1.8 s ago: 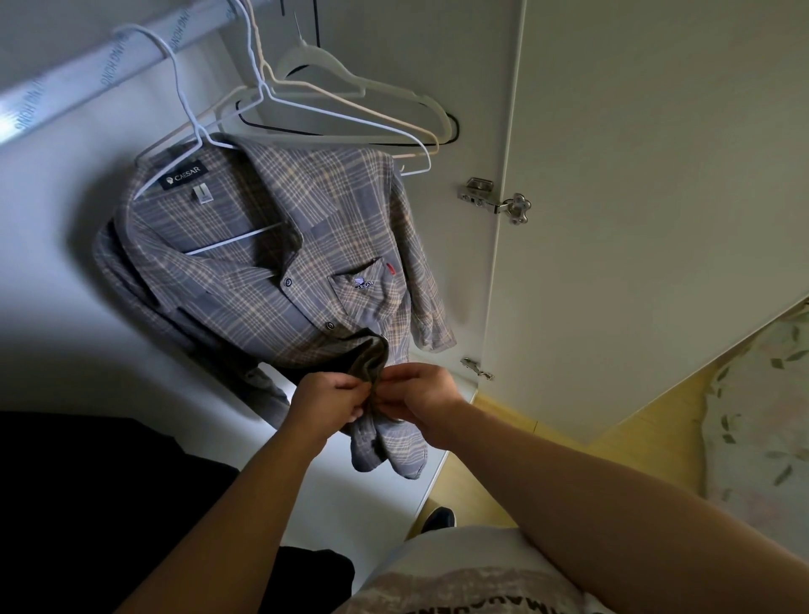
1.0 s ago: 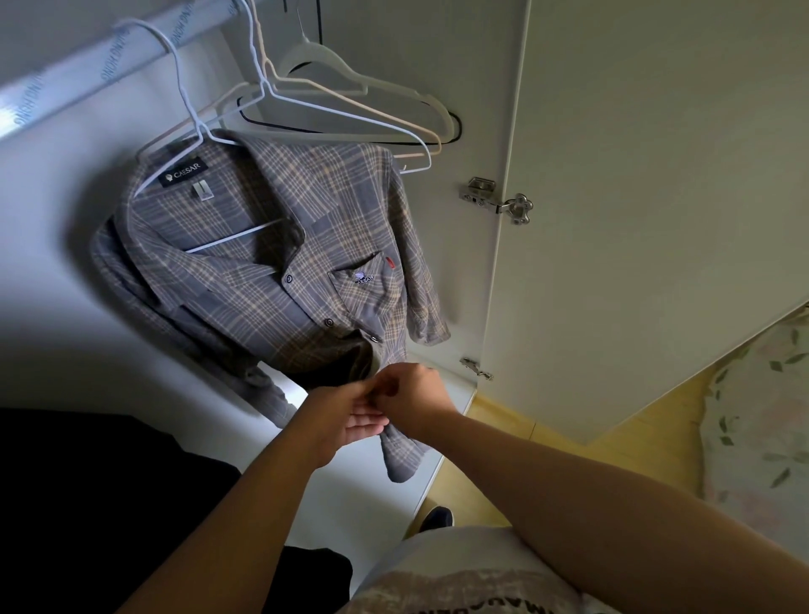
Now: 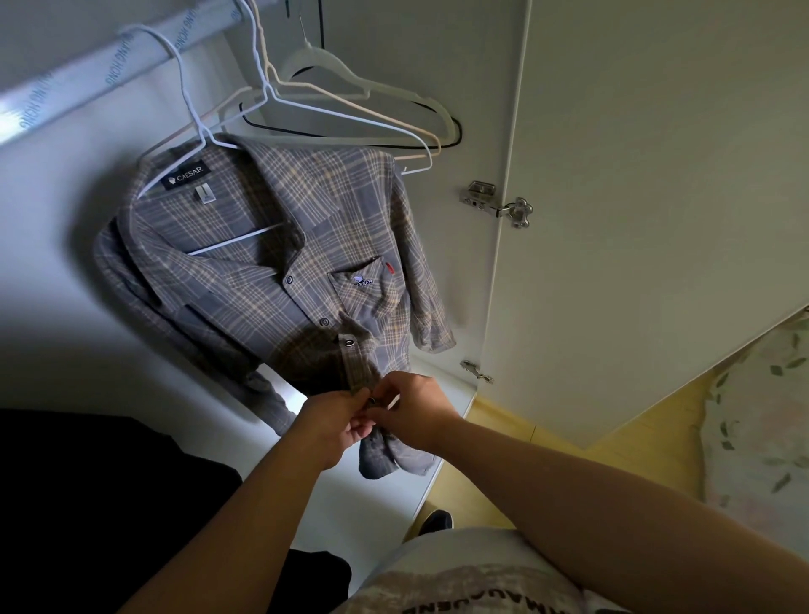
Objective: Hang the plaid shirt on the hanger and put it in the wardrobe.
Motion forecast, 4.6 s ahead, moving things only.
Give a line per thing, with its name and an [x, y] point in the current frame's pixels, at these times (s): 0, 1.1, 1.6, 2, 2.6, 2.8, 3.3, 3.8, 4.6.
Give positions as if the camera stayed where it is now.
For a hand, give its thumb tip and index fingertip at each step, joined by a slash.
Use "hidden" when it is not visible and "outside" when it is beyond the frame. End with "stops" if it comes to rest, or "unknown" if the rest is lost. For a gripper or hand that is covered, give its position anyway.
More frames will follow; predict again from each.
left hand: [369, 393]/[371, 395] [364, 396]/[373, 397] [378, 409]/[385, 397] [380, 408]/[382, 396] [378, 398]/[378, 400] [382, 392]/[382, 392] [379, 397]/[374, 387] [279, 323]/[270, 321] [149, 230]/[149, 221]
right hand: [369, 410]/[375, 398] [376, 398]/[383, 403] [385, 395]/[389, 403] [390, 392]/[393, 400] [389, 394]/[391, 403] [391, 389]/[390, 399] [392, 399]/[391, 401] [389, 348]/[382, 340] [277, 200]/[280, 148]

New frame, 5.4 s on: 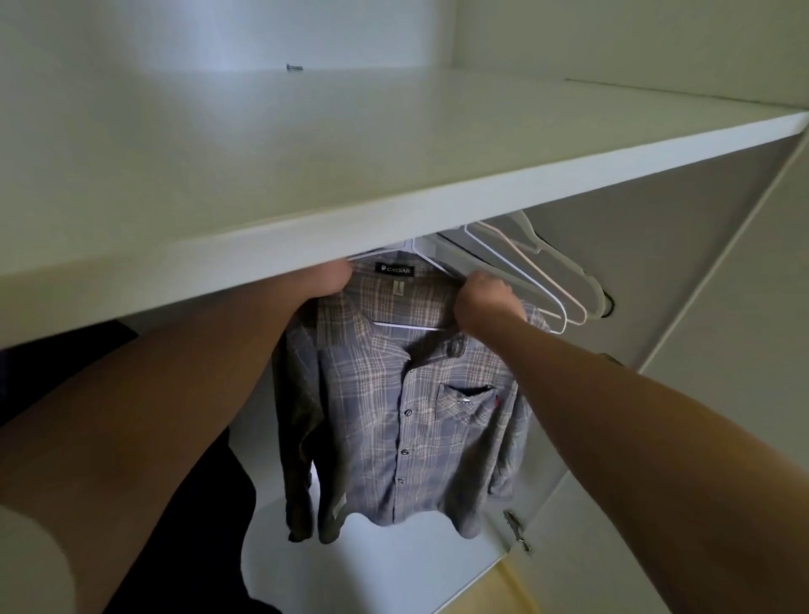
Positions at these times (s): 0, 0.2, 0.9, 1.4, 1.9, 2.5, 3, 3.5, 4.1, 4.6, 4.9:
gray plaid shirt: [404, 392] [405, 394] [412, 383] [400, 385] [401, 390] [410, 382] [411, 385] [404, 395] [399, 386] [415, 380] [410, 408]
white wire hanger: [410, 265] [410, 266] [407, 264] [407, 264] [407, 264] [407, 264] [407, 264] [407, 264] [405, 259] [411, 263] [379, 255]
left hand: [335, 261]/[340, 275] [336, 266]/[342, 278] [278, 306]/[277, 316] [248, 278]/[252, 270] [303, 292]/[303, 290] [291, 301]/[288, 299] [291, 329]/[277, 322] [257, 322]/[250, 323] [305, 276]/[311, 264] [416, 228]/[405, 234] [376, 231]/[379, 248]
right hand: [476, 295]/[473, 288] [485, 299]/[481, 294] [483, 297]/[482, 291] [481, 298]/[476, 300] [460, 309]/[471, 303] [551, 341]/[548, 344] [553, 346]/[547, 338] [569, 361]/[564, 351] [503, 322]/[497, 312] [462, 341]/[471, 347] [411, 381]/[423, 378]

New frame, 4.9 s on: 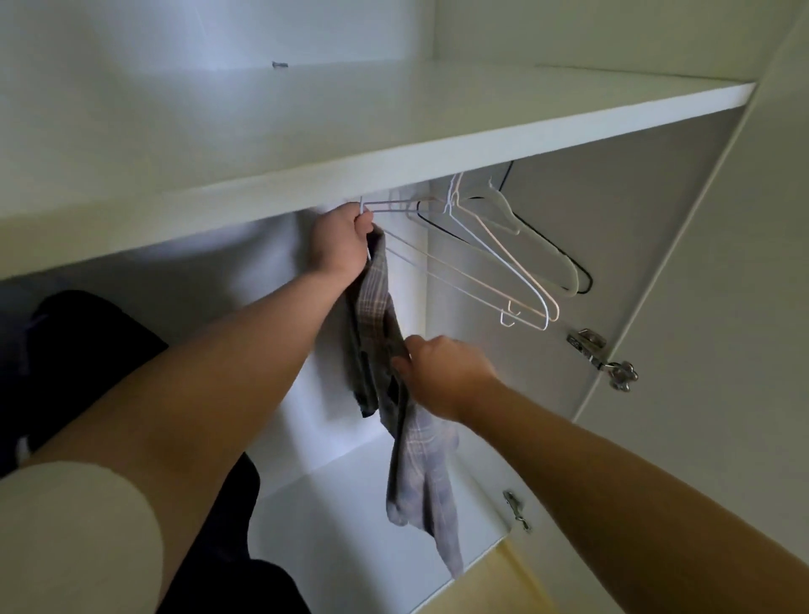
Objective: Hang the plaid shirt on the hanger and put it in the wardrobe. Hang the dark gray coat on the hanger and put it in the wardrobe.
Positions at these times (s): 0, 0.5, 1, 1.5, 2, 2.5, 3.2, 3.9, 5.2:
gray plaid shirt: [398, 380] [318, 465] [247, 356] [247, 356] [247, 356] [247, 356] hidden hidden hidden
white wire hanger: [367, 238] [213, 268] [204, 302] [204, 302] [204, 302] hidden hidden hidden hidden
white wire hanger: [468, 256] [468, 256] [468, 256] [463, 252] [461, 266] [457, 261] [547, 357] outside hidden
left hand: [362, 215]/[367, 231] [206, 252]/[215, 265] [376, 275]/[358, 288] [484, 228]/[485, 252] [487, 232]/[487, 249] [481, 223]/[476, 233] [622, 334]/[609, 339] outside unknown
right hand: [396, 352]/[409, 351] [274, 420]/[300, 424] [410, 350]/[421, 370] [551, 338]/[553, 352] [571, 304]/[580, 312] [576, 303]/[589, 309] [687, 426]/[729, 427] outside unknown

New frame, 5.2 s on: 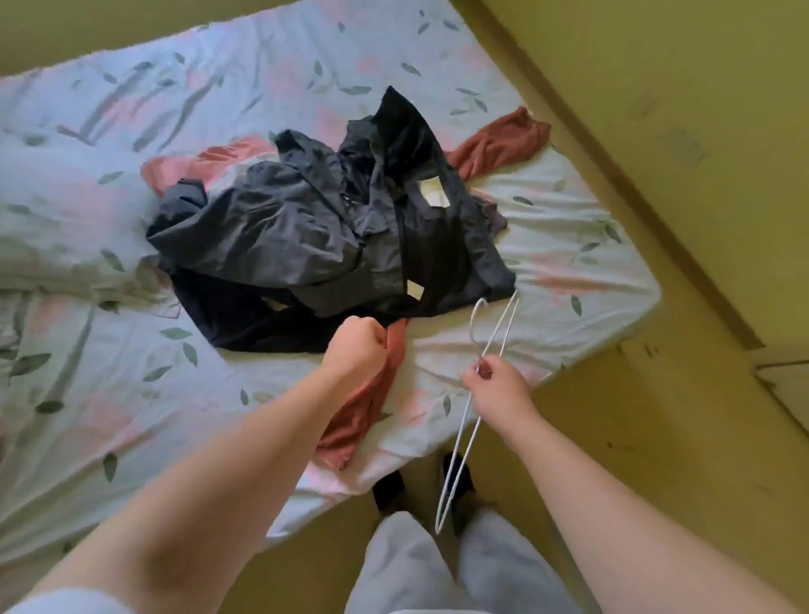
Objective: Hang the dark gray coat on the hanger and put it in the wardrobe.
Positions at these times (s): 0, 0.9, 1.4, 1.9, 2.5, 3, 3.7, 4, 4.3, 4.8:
white wire hanger: [478, 399] [448, 358] [456, 367] [448, 357] [437, 329] [425, 317] [161, 537] hidden hidden hidden
dark gray coat: [341, 228] [341, 228] [330, 222] [327, 221] [337, 219] [372, 293] [268, 555] outside outside outside
left hand: [382, 344]/[382, 349] [322, 312]/[326, 299] [330, 287]/[329, 293] [331, 284]/[323, 294] [197, 159]/[197, 191] [311, 290]/[181, 288] unknown
right hand: [469, 367]/[468, 380] [459, 354]/[450, 370] [467, 358]/[459, 375] [458, 354]/[451, 368] [444, 307]/[433, 325] [381, 303]/[386, 303] outside unknown

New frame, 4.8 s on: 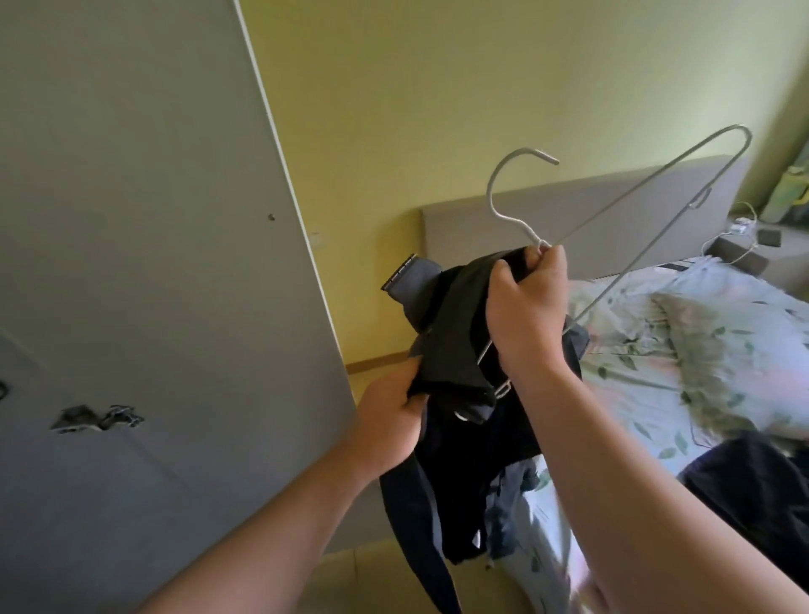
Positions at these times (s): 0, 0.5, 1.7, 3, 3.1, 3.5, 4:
white wire hanger: [582, 268] [591, 328] [490, 473] [436, 469] [432, 468] [405, 471] [363, 438]
dark gray coat: [468, 411] [472, 462] [379, 498] [395, 514] [411, 520] [389, 507] [326, 481]
left hand: [419, 392]/[441, 368] [452, 406]/[448, 362] [339, 371]/[338, 378] [428, 500]/[411, 437] [405, 459]/[386, 410] [432, 424]/[404, 420] [389, 379]/[369, 379]
right hand: [505, 266]/[523, 268] [533, 310]/[550, 313] [512, 427]/[552, 444] [416, 420]/[422, 423] [410, 424]/[410, 414] [431, 435]/[416, 426] [406, 538]/[439, 523]

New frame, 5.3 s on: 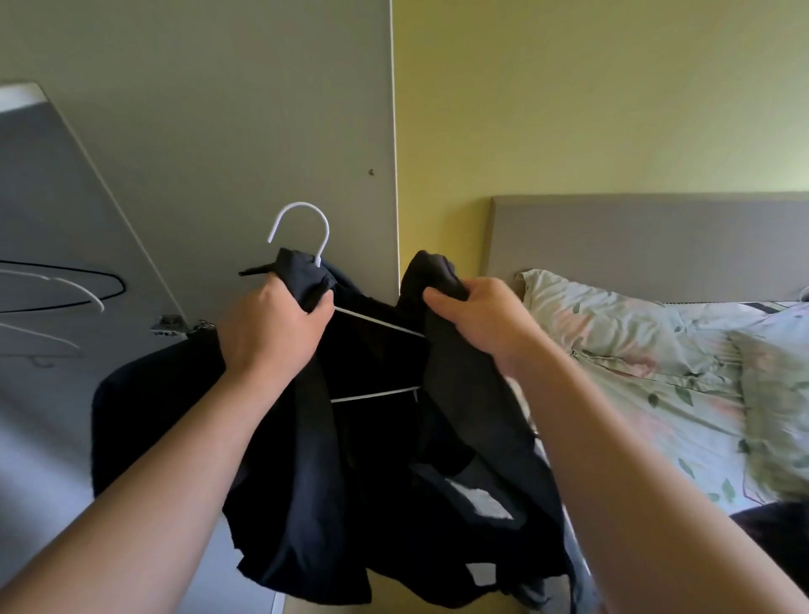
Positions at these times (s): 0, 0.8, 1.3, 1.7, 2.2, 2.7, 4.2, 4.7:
white wire hanger: [322, 348] [334, 321] [319, 319] [308, 344] [317, 334] [267, 347] outside outside
dark gray coat: [354, 437] [351, 406] [335, 431] [331, 440] [328, 426] [281, 416] [45, 502] outside
left hand: [325, 289]/[287, 301] [334, 300]/[318, 299] [276, 315]/[265, 304] [261, 314]/[243, 302] [174, 332]/[182, 316] [189, 364]/[218, 327] outside outside
right hand: [423, 292]/[435, 312] [373, 331]/[395, 332] [370, 307]/[383, 304] [366, 323]/[369, 311] [374, 322]/[383, 311] [326, 342]/[330, 328] outside outside

